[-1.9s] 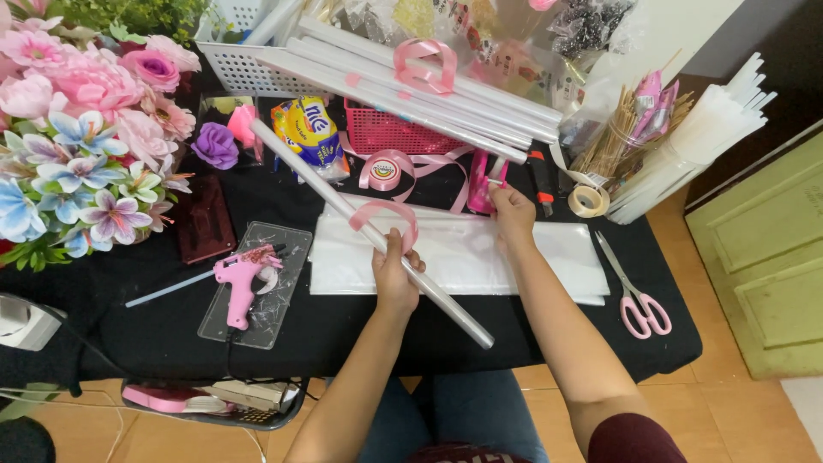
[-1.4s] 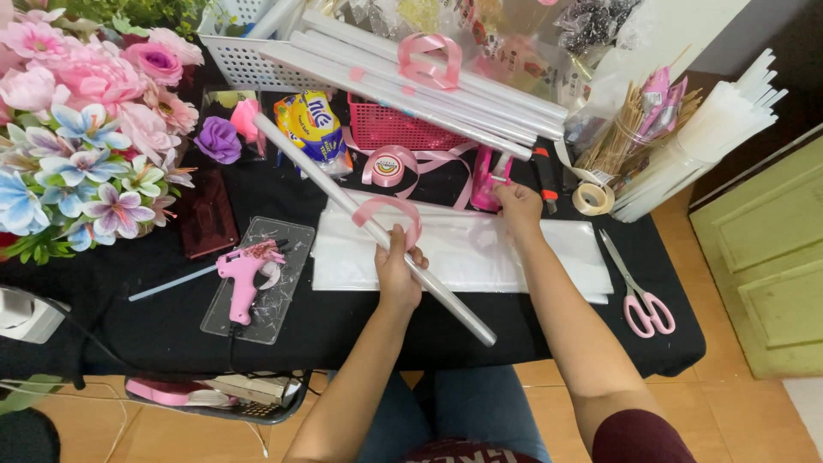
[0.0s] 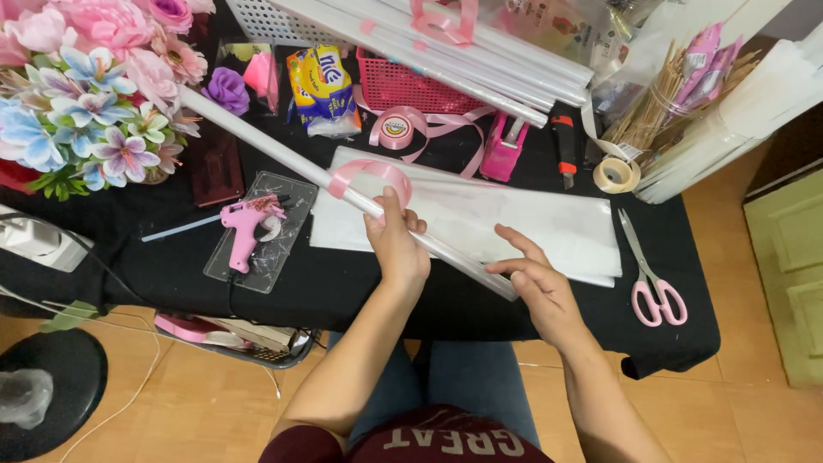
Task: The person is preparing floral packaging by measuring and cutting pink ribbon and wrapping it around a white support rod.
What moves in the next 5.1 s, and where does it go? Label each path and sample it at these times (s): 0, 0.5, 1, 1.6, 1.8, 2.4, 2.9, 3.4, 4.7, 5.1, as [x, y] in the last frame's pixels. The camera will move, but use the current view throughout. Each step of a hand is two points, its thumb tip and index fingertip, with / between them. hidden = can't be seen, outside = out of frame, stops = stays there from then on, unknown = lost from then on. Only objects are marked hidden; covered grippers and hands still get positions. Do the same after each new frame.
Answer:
white rolled rod with pink ribbon loop: [350, 194] [361, 197] [380, 205] [359, 199] [347, 201] [342, 206] [404, 213] [431, 248] [524, 295] [491, 292]
left hand: [386, 188]/[386, 204] [387, 187]/[388, 202] [398, 188]/[398, 205] [389, 190]/[391, 206] [396, 199]/[395, 214] [418, 220]/[418, 236] [341, 202]/[358, 180] [314, 197]/[329, 218] [325, 251]/[319, 215] [299, 254]/[285, 220]
right hand: [513, 272]/[488, 270] [500, 267]/[469, 269] [504, 273]/[474, 274] [470, 297]/[467, 273] [474, 294]/[472, 268] [474, 297]/[475, 274] [539, 289]/[524, 268] [624, 302]/[635, 249] [718, 308]/[709, 296] [687, 316]/[676, 304]

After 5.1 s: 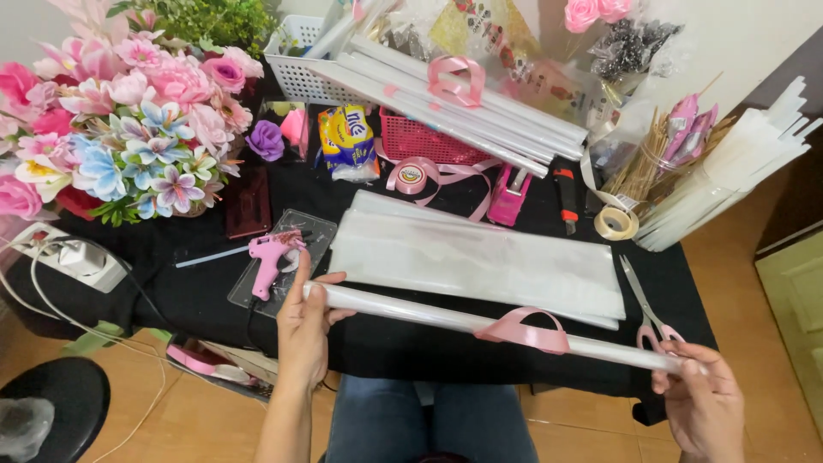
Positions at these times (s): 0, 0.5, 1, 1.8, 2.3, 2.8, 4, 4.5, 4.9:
white rolled rod with pink ribbon loop: [495, 329] [526, 229] [622, 163] [494, 91] [459, 79] [453, 84] [458, 80] stops
left hand: [315, 284]/[304, 253] [344, 195]/[322, 175] [369, 205]/[374, 196] [378, 206]/[387, 204] [383, 208]/[392, 207] [382, 208]/[391, 207] [382, 207]/[391, 207] [374, 208]/[378, 213] [372, 208]/[371, 217]
right hand: [693, 363]/[681, 350] [710, 302]/[713, 297] [783, 266]/[775, 263] [627, 131]/[633, 126] [566, 114]/[569, 110] [536, 140]/[555, 115] [552, 117]/[557, 106] [547, 219]/[545, 212] [528, 290]/[521, 283]

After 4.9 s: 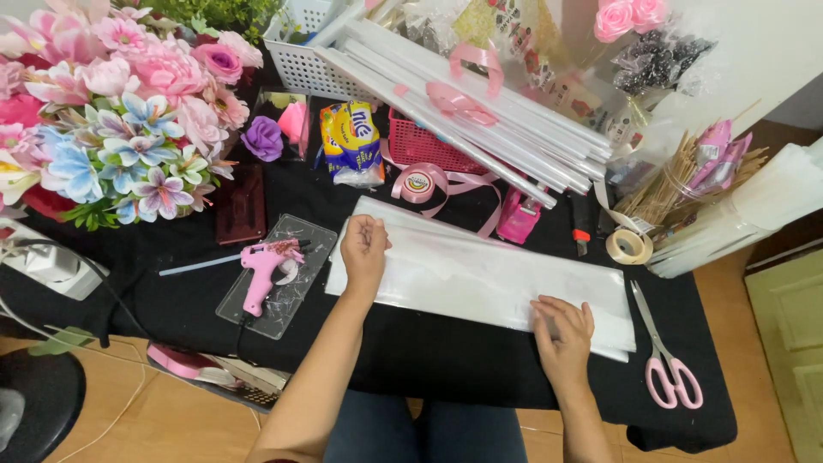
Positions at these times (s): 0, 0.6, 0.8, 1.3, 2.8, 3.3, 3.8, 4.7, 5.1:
cut length of pink ribbon: [495, 192] [495, 192] [495, 192] [481, 188] [521, 323] [431, 303] [392, 290] stops
left hand: [379, 221]/[377, 230] [397, 231]/[399, 229] [388, 230]/[387, 233] [392, 230]/[388, 233] [496, 336]/[502, 301] [425, 298]/[444, 297] [386, 280]/[405, 281] stops
right hand: [538, 316]/[531, 308] [540, 314]/[533, 307] [541, 313]/[534, 306] [466, 218]/[464, 214] [553, 301]/[557, 287] [462, 275]/[456, 264] [463, 172]/[450, 155] [515, 137]/[503, 120] [436, 159]/[425, 149]

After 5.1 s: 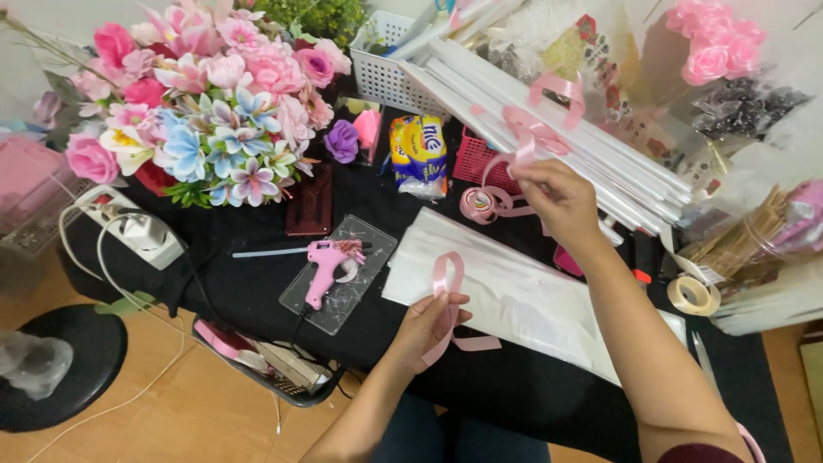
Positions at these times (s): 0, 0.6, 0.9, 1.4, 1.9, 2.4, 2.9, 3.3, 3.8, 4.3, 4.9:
cut length of pink ribbon: [450, 301] [457, 304] [515, 322] [532, 329] [479, 326] [468, 324] [489, 338] [494, 415] [484, 385] [491, 390] [496, 387]
pink ribbon spool with loose tail: [477, 203] [480, 205] [480, 205] [480, 205] [480, 205] [481, 207] [483, 208] [494, 213] [504, 221] [509, 225] [500, 214]
left hand: [445, 293]/[463, 296] [463, 303]/[472, 305] [526, 335]/[529, 335] [533, 307]/[551, 324] [476, 308]/[490, 310] [465, 310]/[478, 313] [491, 343]/[499, 348] [476, 383]/[531, 414] [462, 401]/[497, 384] [490, 395]/[509, 371] [507, 401]/[488, 319]
right hand: [524, 183]/[517, 172] [546, 315]/[542, 301] [518, 354]/[521, 338] [539, 358]/[535, 357] [594, 322]/[596, 305] [606, 289]/[613, 278] [593, 357]/[601, 334] [599, 390]/[604, 373] [642, 339]/[637, 332] outside outside/[553, 441]

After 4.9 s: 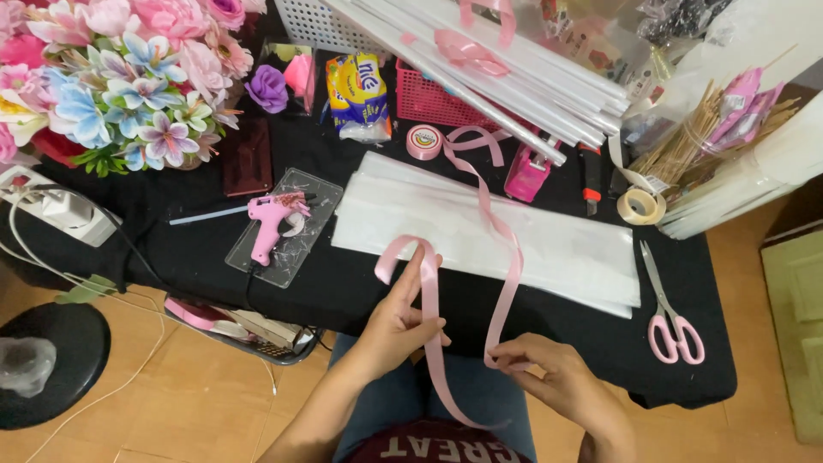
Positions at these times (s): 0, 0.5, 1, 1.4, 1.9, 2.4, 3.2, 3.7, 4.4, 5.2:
cut length of pink ribbon: [431, 309] [440, 295] [399, 296] [395, 296] [416, 297] [449, 320] [444, 362] [456, 367] [441, 318] [499, 235]
pink ribbon spool with loose tail: [424, 141] [426, 142] [422, 143] [421, 141] [420, 145] [425, 149] stops
left hand: [442, 320]/[420, 247] [442, 297]/[441, 266] [402, 296]/[407, 280] [398, 295]/[406, 282] [421, 316]/[432, 308] [459, 347]/[464, 346] [460, 360]/[471, 341] [471, 372]/[484, 359] [448, 356]/[453, 307] [502, 247]/[507, 187]
right hand: [508, 370]/[491, 352] [524, 408]/[502, 394] [480, 189]/[486, 176] [456, 221]/[453, 190] [467, 315]/[459, 303] [451, 403]/[440, 392] [475, 401]/[455, 391] [453, 404]/[448, 390] [502, 333]/[529, 295] [470, 337]/[457, 326]

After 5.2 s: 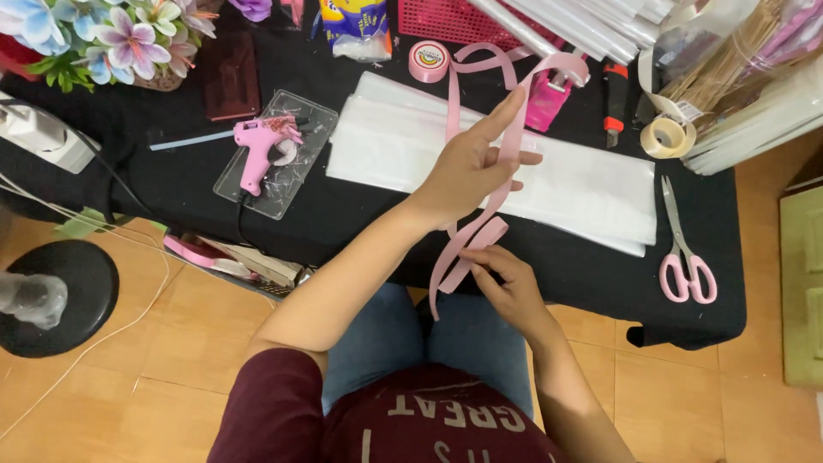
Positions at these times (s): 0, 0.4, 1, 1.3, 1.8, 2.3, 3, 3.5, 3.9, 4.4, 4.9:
cut length of pink ribbon: [511, 148] [536, 130] [524, 117] [533, 124] [518, 143] [506, 169] [507, 176] [504, 175] [494, 212] [438, 265] [415, 264]
left hand: [513, 163]/[524, 89] [544, 139]/[555, 54] [533, 122]/[544, 33] [543, 120]/[556, 28] [516, 129]/[498, 59] [463, 240]/[472, 233] [471, 267]/[476, 259] [467, 264]/[470, 246] [452, 297]/[466, 296] [366, 353]/[373, 363] [356, 365]/[351, 381]
right hand: [473, 266]/[460, 255] [464, 251]/[466, 241] [483, 238]/[479, 232] [487, 237]/[461, 233] [485, 227]/[471, 227] [473, 221]/[463, 219] [475, 229]/[469, 228] [469, 232]/[466, 230] [481, 236]/[481, 210] [473, 218]/[483, 184] [461, 188]/[493, 152]

